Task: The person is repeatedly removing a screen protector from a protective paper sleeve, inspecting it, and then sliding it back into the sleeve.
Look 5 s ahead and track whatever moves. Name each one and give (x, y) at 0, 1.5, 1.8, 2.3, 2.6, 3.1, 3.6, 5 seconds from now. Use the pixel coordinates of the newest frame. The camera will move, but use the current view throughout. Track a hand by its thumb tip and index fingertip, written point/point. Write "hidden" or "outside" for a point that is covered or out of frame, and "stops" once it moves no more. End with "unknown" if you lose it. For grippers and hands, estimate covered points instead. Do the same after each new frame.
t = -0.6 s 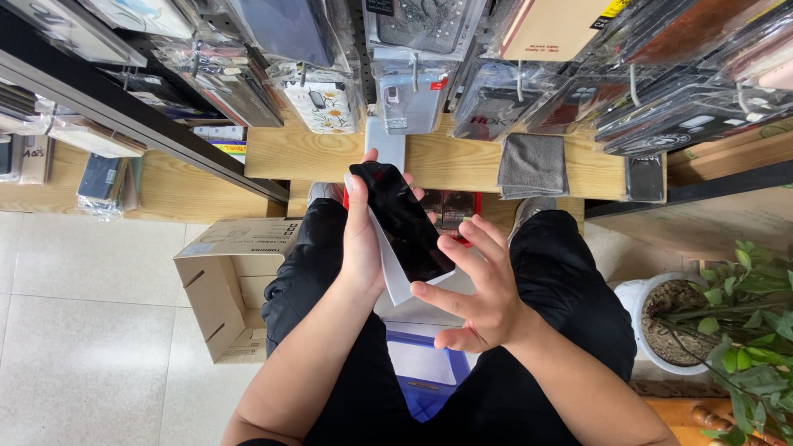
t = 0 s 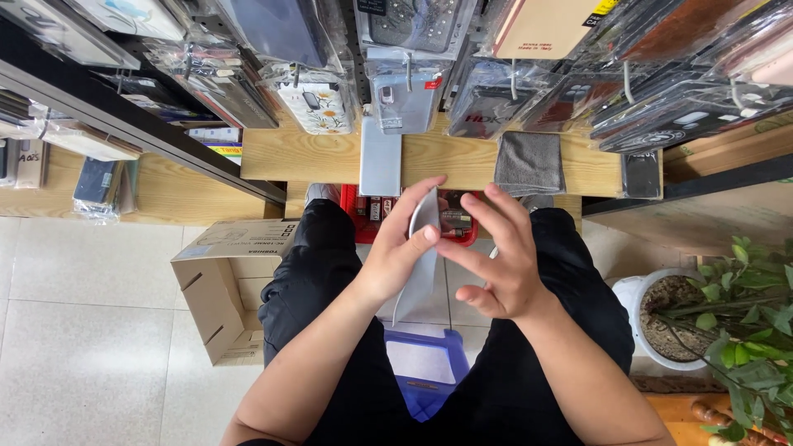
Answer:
black glass screen protector: hidden (494, 247) (495, 248) (493, 247) (493, 246) (492, 246) (491, 247) (472, 221)
white paper sleeve: (421, 248) (420, 230) (421, 230) (421, 222) (419, 219) (416, 220) (416, 237) (455, 232)
left hand: (436, 222)/(440, 171) (441, 223)/(431, 176) (441, 221)/(431, 176) (447, 220)/(433, 176) (447, 218)/(430, 177) (455, 216)/(430, 175) (417, 205)/(429, 176) (452, 236)/(456, 225)
right hand: (460, 302)/(437, 246) (549, 209)/(469, 203) (549, 212)/(470, 204) (551, 214)/(465, 210) (550, 207)/(463, 210) (548, 198)/(455, 212) (553, 210)/(454, 212) (523, 223)/(546, 165)

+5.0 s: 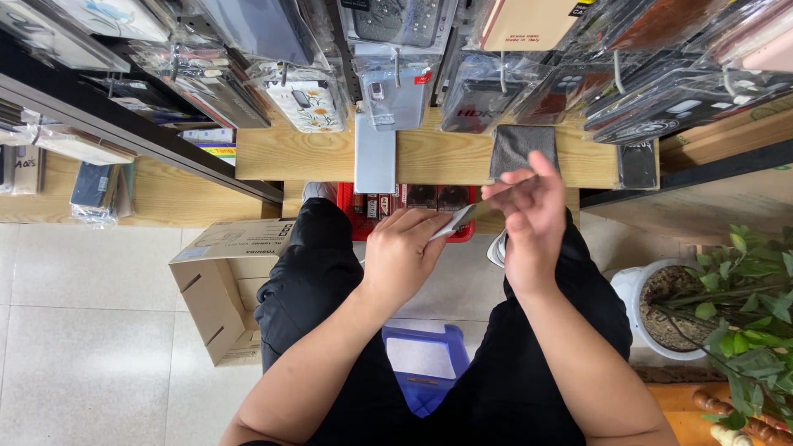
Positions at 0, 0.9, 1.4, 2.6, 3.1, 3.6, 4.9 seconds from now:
white paper sleeve: (447, 227) (432, 249) (403, 241) (430, 246) (413, 244) (475, 187) (439, 258)
left hand: (445, 231)/(449, 220) (437, 207)/(439, 224) (346, 170)/(381, 181) (423, 196)/(420, 207) (378, 180)/(382, 197) (436, 218)/(430, 249) (437, 231)/(469, 246)
right hand: (514, 216)/(536, 157) (448, 232)/(457, 193) (398, 296)/(410, 319) (416, 244)/(419, 260) (409, 272)/(396, 269) (457, 207)/(454, 227) (439, 236)/(451, 172)

